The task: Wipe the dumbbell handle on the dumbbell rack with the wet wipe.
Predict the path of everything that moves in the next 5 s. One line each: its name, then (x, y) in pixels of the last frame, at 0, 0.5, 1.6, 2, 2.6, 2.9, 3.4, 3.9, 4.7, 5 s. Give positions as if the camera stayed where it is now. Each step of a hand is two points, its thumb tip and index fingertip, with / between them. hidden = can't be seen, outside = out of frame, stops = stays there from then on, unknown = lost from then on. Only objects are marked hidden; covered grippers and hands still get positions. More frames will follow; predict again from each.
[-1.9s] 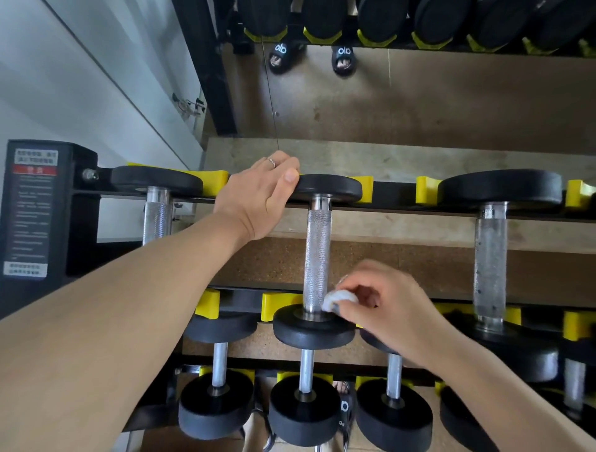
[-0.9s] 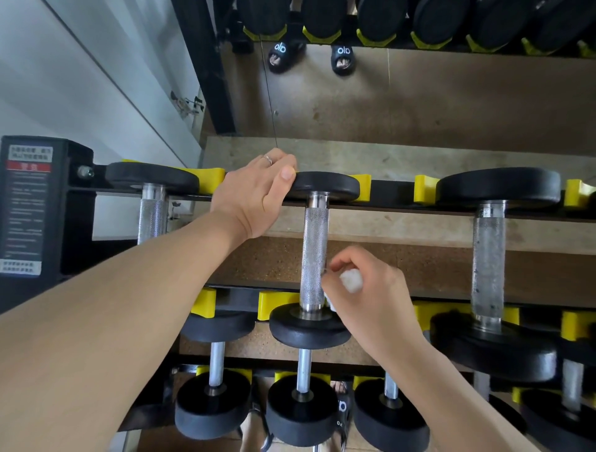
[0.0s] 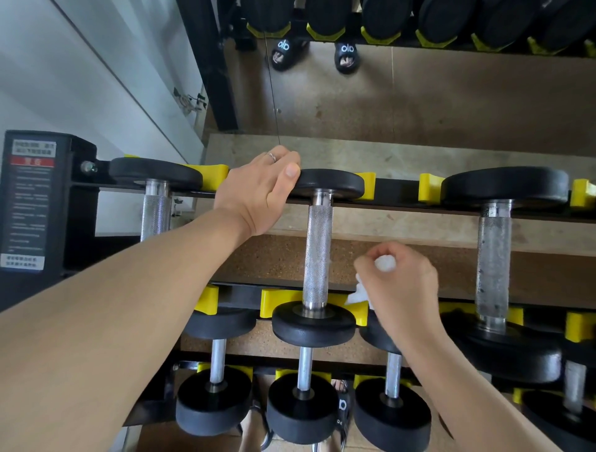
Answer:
white wet wipe: (371, 280) (371, 292) (364, 273) (362, 233) (328, 291) (342, 220) (356, 218) (324, 238) (355, 277) (313, 242)
left hand: (295, 157)/(294, 175) (296, 162)/(294, 182) (296, 239)/(285, 256) (216, 245)/(212, 248) (273, 236)/(267, 261) (320, 247)/(301, 258) (297, 240)/(296, 253) (280, 247)/(273, 258) (294, 253)/(286, 266) (242, 250)/(235, 244)
right hand: (361, 257)/(362, 263) (363, 264)/(352, 263) (371, 241)/(366, 239) (357, 242)/(368, 222) (332, 298)/(316, 293) (340, 228)/(346, 211) (355, 222)/(361, 205) (330, 252)/(319, 242) (355, 283)/(351, 275) (322, 263)/(313, 254)

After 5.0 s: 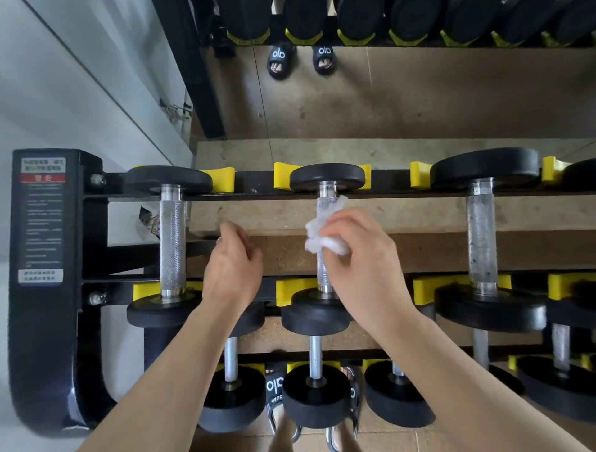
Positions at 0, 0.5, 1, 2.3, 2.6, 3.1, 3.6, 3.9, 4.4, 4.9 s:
white wet wipe: (323, 230) (315, 227) (326, 241) (357, 277) (321, 290) (348, 281) (350, 284) (344, 289) (332, 287) (530, 214)
left hand: (253, 246)/(246, 241) (271, 235)/(276, 247) (289, 232)/(297, 214) (288, 246)/(320, 264) (287, 251)/(312, 261) (288, 245)/(323, 265) (289, 248)/(321, 267) (289, 248)/(320, 265) (289, 250)/(316, 268) (454, 159)/(455, 129)
right hand: (333, 248)/(324, 241) (321, 241)/(314, 240) (322, 241)/(320, 235) (361, 279)/(362, 293) (320, 290)/(314, 291) (347, 285)/(344, 292) (353, 284)/(342, 276) (342, 287)/(341, 284) (338, 279)/(330, 289) (547, 209)/(550, 190)

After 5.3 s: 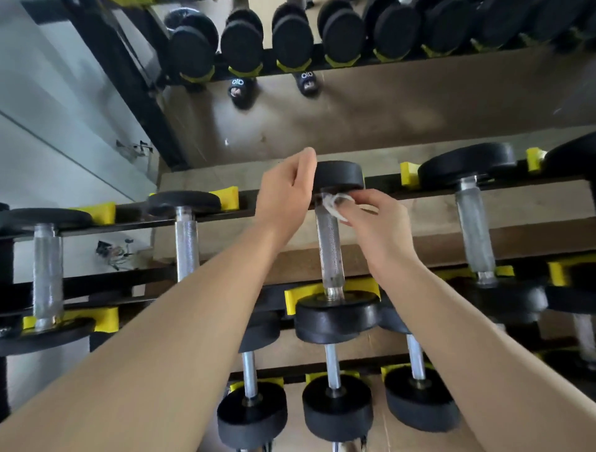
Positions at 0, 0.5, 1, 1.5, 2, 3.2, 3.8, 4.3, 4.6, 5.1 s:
white wet wipe: (336, 204) (333, 214) (336, 208) (338, 240) (318, 205) (340, 201) (340, 260) (327, 265) (323, 221) (323, 282)
left hand: (308, 152)/(297, 187) (293, 155)/(298, 184) (293, 154)/(301, 185) (290, 152)/(299, 186) (289, 150)/(297, 185) (284, 154)/(301, 187) stops
right hand: (338, 195)/(341, 190) (347, 201)/(346, 203) (342, 205)/(345, 200) (344, 245)/(344, 242) (322, 212)/(319, 202) (340, 197)/(348, 193) (348, 264)/(339, 252) (337, 272)/(329, 271) (328, 226)/(320, 214) (331, 281)/(320, 287)

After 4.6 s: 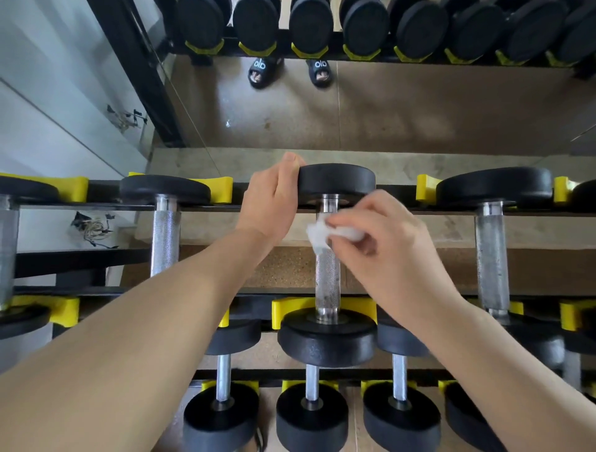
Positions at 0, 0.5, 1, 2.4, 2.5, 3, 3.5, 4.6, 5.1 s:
white wet wipe: (328, 233) (318, 302) (307, 287) (346, 291) (349, 293) (344, 306) (351, 304) (355, 311) (545, 215)
left hand: (290, 149)/(303, 187) (288, 149)/(301, 187) (287, 148)/(310, 180) (289, 223)/(287, 244) (306, 257)/(302, 277) (313, 260)/(307, 271) (273, 255)/(273, 285) (315, 253)/(318, 258) (505, 184)/(497, 150)
right hand: (333, 240)/(324, 225) (327, 302)/(314, 306) (311, 287)/(317, 304) (347, 301)/(339, 316) (347, 300)/(341, 314) (348, 302)/(352, 314) (352, 300)/(341, 301) (363, 307)/(362, 308) (563, 207)/(555, 201)

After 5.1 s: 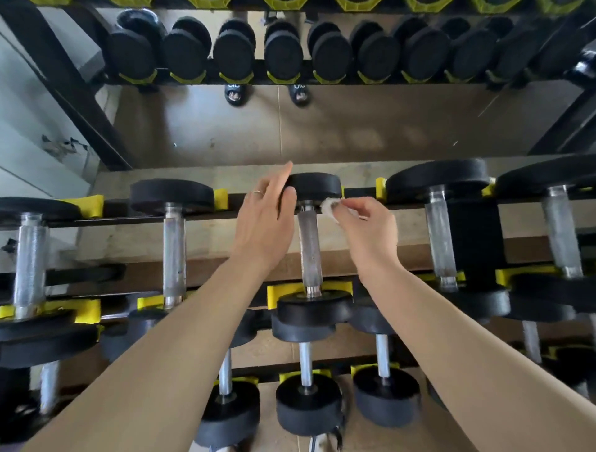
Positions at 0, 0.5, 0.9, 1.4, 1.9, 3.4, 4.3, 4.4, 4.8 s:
white wet wipe: (332, 208) (309, 228) (313, 218) (317, 221) (317, 242) (322, 239) (308, 212) (320, 225) (315, 217)
left hand: (288, 187)/(289, 161) (290, 184)/(287, 178) (288, 187)/(285, 185) stops
right hand: (338, 201)/(342, 197) (308, 228)/(305, 223) (314, 218)/(314, 216) (318, 221)/(317, 217) (318, 246)/(319, 242) (322, 234)/(320, 229) (317, 216)/(312, 207) (322, 227)/(311, 230) (313, 220)/(297, 217)

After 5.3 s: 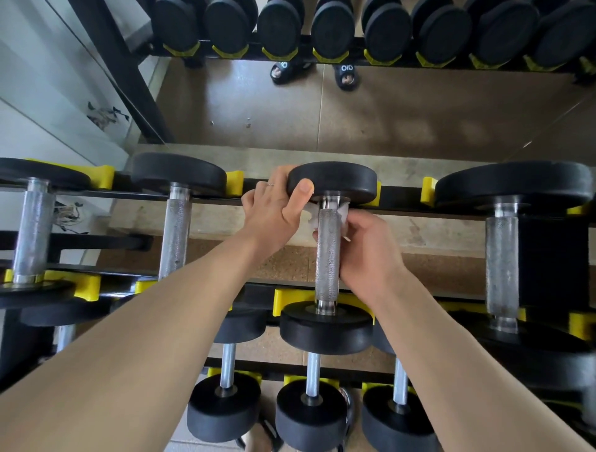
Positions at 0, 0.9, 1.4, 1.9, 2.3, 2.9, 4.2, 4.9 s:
white wet wipe: (341, 216) (305, 288) (309, 304) (318, 313) (344, 290) (335, 239) (384, 252) (497, 233)
left hand: (303, 180)/(304, 175) (303, 181)/(304, 180) (302, 179)/(303, 177) (301, 180)/(299, 178) (300, 180)/(299, 183) (302, 181)/(302, 181) (334, 236)/(311, 255) (436, 222)/(422, 229)
right hand: (333, 214)/(321, 210) (303, 296)/(312, 316) (310, 302)/(308, 313) (320, 303)/(308, 308) (340, 284)/(334, 266) (334, 248)/(342, 244) (385, 244)/(386, 240) (506, 229)/(509, 218)

